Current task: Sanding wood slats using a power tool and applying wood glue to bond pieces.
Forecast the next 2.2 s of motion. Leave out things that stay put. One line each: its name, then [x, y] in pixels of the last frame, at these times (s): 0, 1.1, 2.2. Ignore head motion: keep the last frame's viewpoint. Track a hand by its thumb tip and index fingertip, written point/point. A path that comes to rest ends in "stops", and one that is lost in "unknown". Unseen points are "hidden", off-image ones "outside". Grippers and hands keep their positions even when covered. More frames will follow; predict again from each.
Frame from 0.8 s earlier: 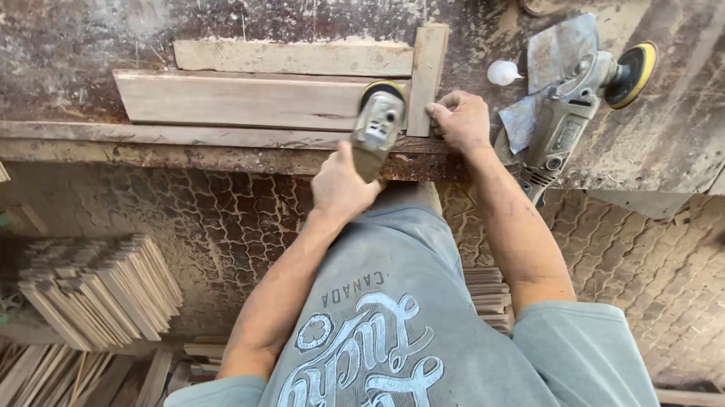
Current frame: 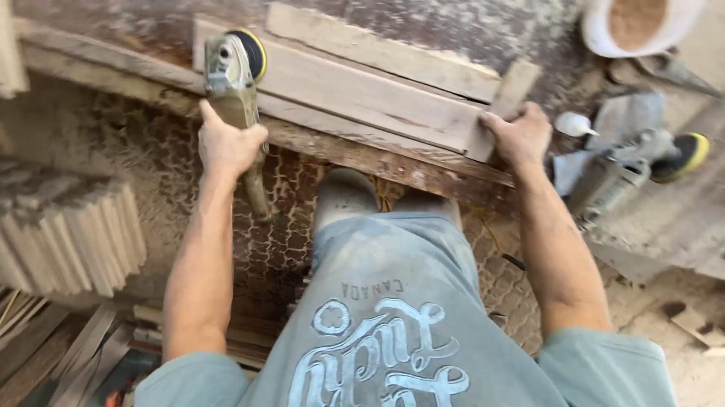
grey angle grinder with yellow-rimmed sanding disc: [234, 90] [433, 150] [416, 148]
left hand: [262, 135]/[216, 102] [404, 191]/[398, 153] [387, 187]/[382, 153]
right hand: [481, 122]/[512, 125] [496, 112]/[522, 116] [486, 107]/[512, 112]

